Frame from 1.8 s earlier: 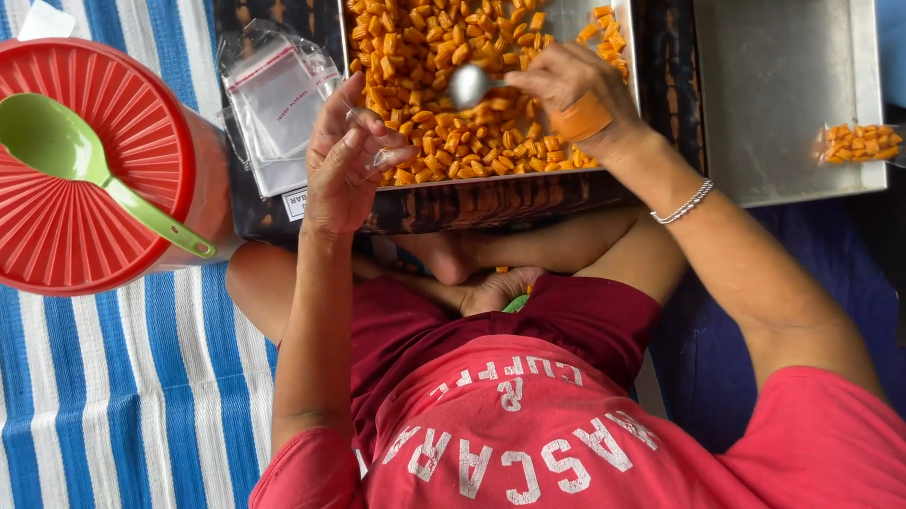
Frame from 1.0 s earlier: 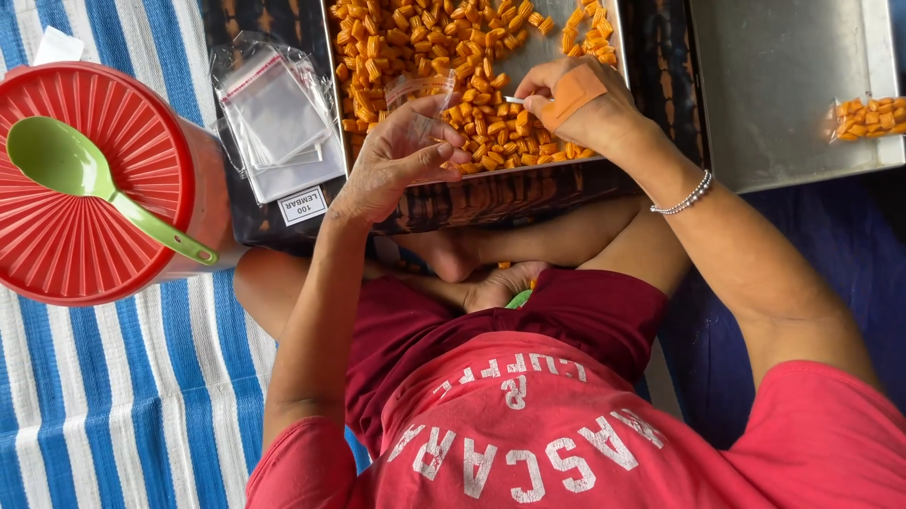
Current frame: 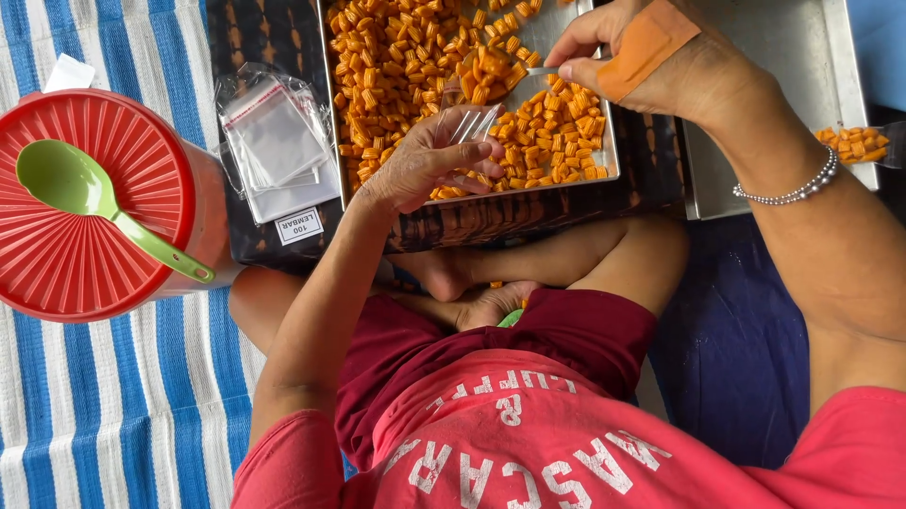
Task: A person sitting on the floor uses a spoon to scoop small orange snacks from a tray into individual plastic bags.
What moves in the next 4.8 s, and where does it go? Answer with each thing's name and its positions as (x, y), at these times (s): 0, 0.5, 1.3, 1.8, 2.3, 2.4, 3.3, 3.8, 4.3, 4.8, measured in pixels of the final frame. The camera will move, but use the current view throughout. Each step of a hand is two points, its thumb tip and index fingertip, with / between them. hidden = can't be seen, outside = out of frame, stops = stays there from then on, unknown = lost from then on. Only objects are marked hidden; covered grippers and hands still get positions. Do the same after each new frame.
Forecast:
metal spoon: (538, 71) (545, 64) (548, 2) (547, 7) (532, 44) (531, 48) (507, 33) (504, 35) outside (527, 1)
clear plastic bag for snacks: (470, 127) (483, 103) (482, 60) (479, 58) (490, 66) (491, 69) (494, 58) (494, 51) (468, 1) (483, 17)
left hand: (491, 152)/(502, 111) (494, 135)/(483, 127) (476, 49)/(516, 59) (485, 66)/(483, 74) (477, 20)/(519, 54) (481, 20)/(514, 42) outside/(537, 16) outside/(530, 1) (431, 13)/outside (393, 18)/outside
right hand: (563, 67)/(552, 67) (569, 60)/(559, 61) outside outside (556, 32)/(545, 40) (554, 34)/(541, 39) (528, 13)/(523, 20) (522, 16)/(529, 19) outside outside

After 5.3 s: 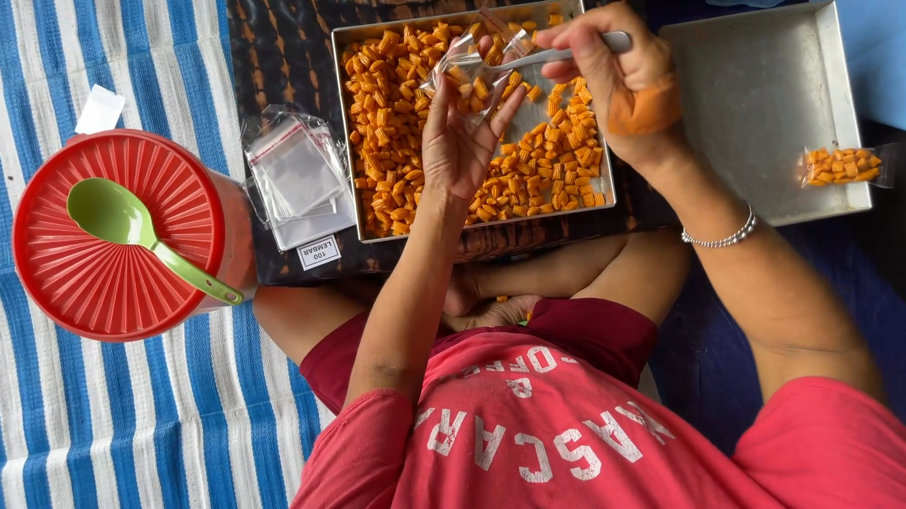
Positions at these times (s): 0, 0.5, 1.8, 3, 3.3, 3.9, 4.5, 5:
metal spoon: (535, 58) (559, 70) (561, 93) (574, 85) (614, 59) (540, 113) (610, 72) (563, 66)
clear plastic bag for snacks: (470, 71) (474, 80) (490, 79) (489, 92) (484, 93) (435, 99) (444, 107) (472, 106)
left hand: (445, 78)/(464, 43) (421, 92)/(455, 53) (479, 105)/(480, 79) (447, 110)/(462, 66) (465, 108)/(446, 68) (410, 111)/(401, 80) (407, 113)/(418, 86) (432, 113)/(443, 88)
right hand: (580, 35)/(558, 43) (626, 52)/(610, 29) (612, 100)/(604, 69) (641, 103)/(635, 80) (699, 77)/(696, 49) (585, 99)/(575, 87) (683, 46)/(672, 31) (622, 65)/(609, 42)

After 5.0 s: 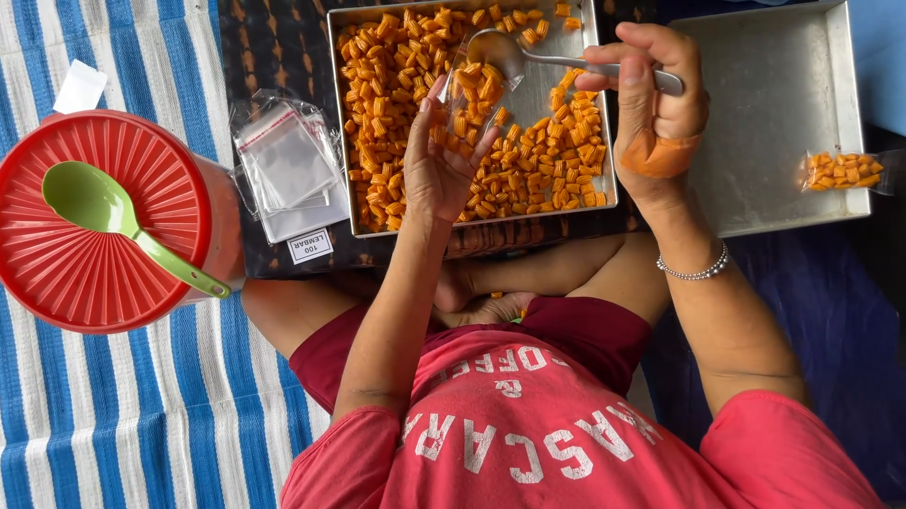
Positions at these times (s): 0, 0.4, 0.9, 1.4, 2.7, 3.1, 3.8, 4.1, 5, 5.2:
metal spoon: (573, 62) (553, 87) (580, 67) (549, 110) (574, 153) (651, 85) (578, 106) (574, 124) (596, 149) (592, 166)
clear plastic bag for snacks: (473, 99) (474, 105) (474, 106) (474, 111) (450, 106) (476, 124) (490, 116) (488, 122) (494, 135) (494, 140)
left hand: (432, 106)/(443, 79) (436, 107)/(449, 75) (451, 112)/(448, 75) (471, 118)/(451, 74) (405, 122)/(422, 75) (435, 130)/(452, 90) (448, 131)/(461, 89) (453, 134)/(461, 91) (473, 149)/(468, 100) (477, 157)/(469, 105)
right hand: (637, 64)/(623, 38) (605, 100)/(594, 73) (654, 91)/(648, 58) (609, 129)/(590, 112) (635, 140)/(624, 122) (753, 65)/(743, 53) (636, 139)/(623, 111) (635, 155)/(623, 128) (649, 201)/(631, 169) (644, 220)/(624, 184)

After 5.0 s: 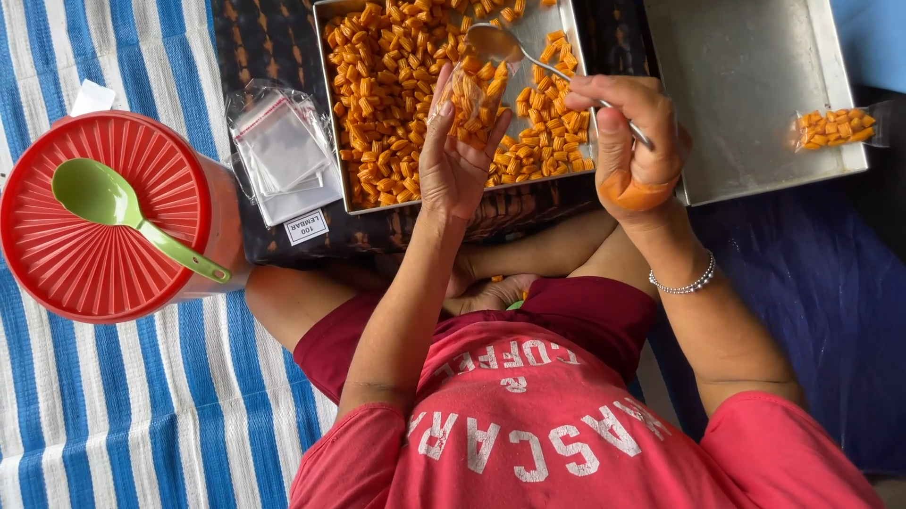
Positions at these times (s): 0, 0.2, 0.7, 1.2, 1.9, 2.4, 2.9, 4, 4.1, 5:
metal spoon: (558, 73) (555, 89) (594, 103) (575, 113) (571, 56) (613, 47) (577, 131) (550, 132) stops
clear plastic bag for snacks: (473, 96) (473, 100) (433, 106) (416, 113) (463, 98) (461, 85) (435, 79) (449, 90) (448, 91) (447, 103)
left hand: (452, 107)/(447, 67) (457, 114)/(448, 71) (436, 126)/(405, 79) (418, 135)/(388, 97) (467, 120)/(438, 78) (462, 109)/(431, 68) (433, 106)/(403, 62) (445, 116)/(419, 72) (446, 116)/(417, 71) (453, 126)/(427, 79)
right hand: (610, 114)/(592, 88) (607, 133)/(586, 102) (644, 94)/(629, 90) (629, 97)/(618, 82) (639, 77)/(630, 46) (687, 62)/(682, 33) (624, 139)/(639, 118) (485, 275)/(495, 266) (488, 272)/(494, 261) (483, 53)/(454, 46)

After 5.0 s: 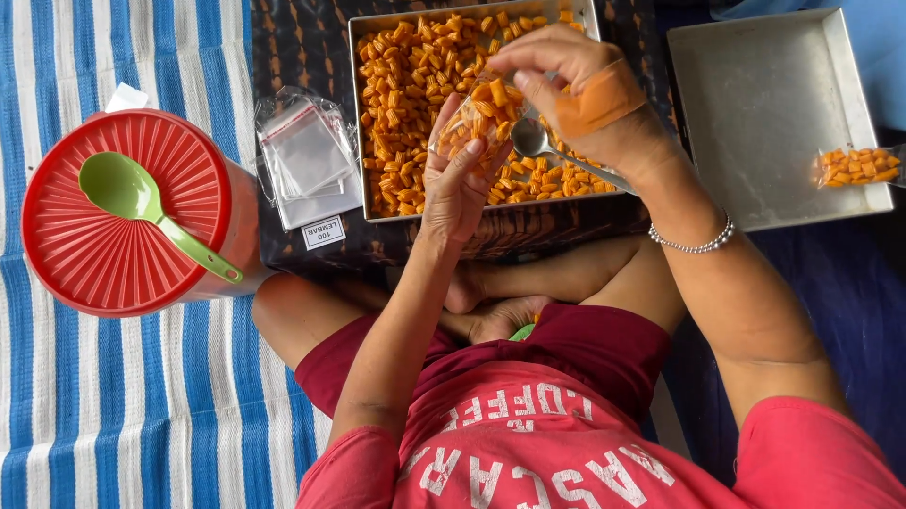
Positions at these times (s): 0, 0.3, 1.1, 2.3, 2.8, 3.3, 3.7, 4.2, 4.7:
clear plastic bag for snacks: (477, 122) (478, 121) (517, 97) (505, 47) (510, 45) (511, 48) (511, 45) (525, 55) (540, 45)
left hand: (480, 144)/(456, 99) (485, 143)/(460, 96) (511, 116)/(518, 66) (527, 71)/(532, 29) (524, 72)/(528, 25) (526, 79)/(527, 30) (533, 76)/(526, 27) (544, 78)/(537, 33) (551, 78)/(548, 51)
right hand: (518, 74)/(490, 66) (502, 85)/(496, 59) (509, 48)/(508, 40) (528, 10)/(528, 7) (563, 6)/outside (536, 8)/outside (544, 6)/(544, 1) (548, 8)/outside (565, 6)/outside

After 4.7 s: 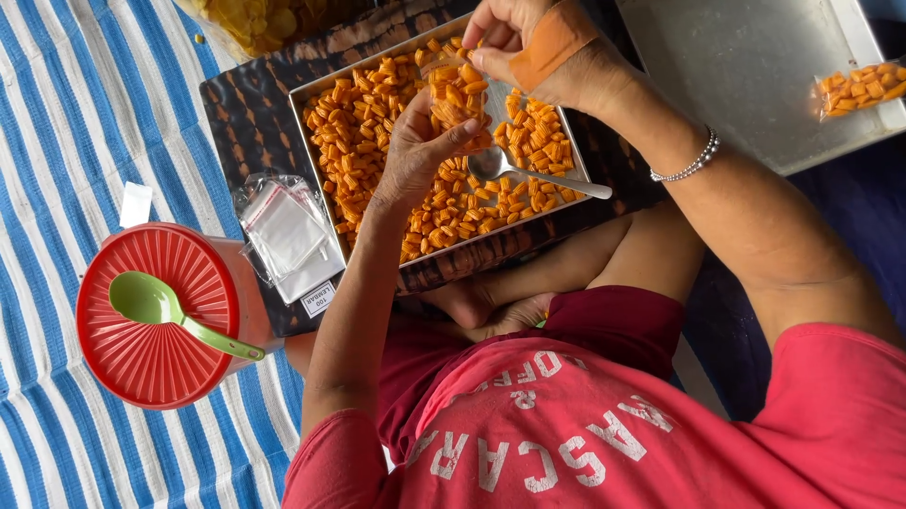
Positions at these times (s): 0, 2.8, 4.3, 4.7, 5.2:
clear plastic bag for snacks: (457, 98) hidden (716, 139) (716, 139) hidden
empty clear plastic bag: hidden (276, 233) (208, 275) (205, 328) (229, 334)
empty clear plastic bag: hidden hidden (418, 190) (330, 204) (279, 228)
left hand: (476, 127)/(468, 99) (283, 244)/(281, 242) (220, 283)/(213, 273) (209, 336)/(207, 327) (236, 348)/(233, 339)
right hand: (472, 52)/(468, 46) (609, 30)/outside (408, 205)/(384, 174) (319, 187)/(304, 161) (279, 209)/(274, 187)

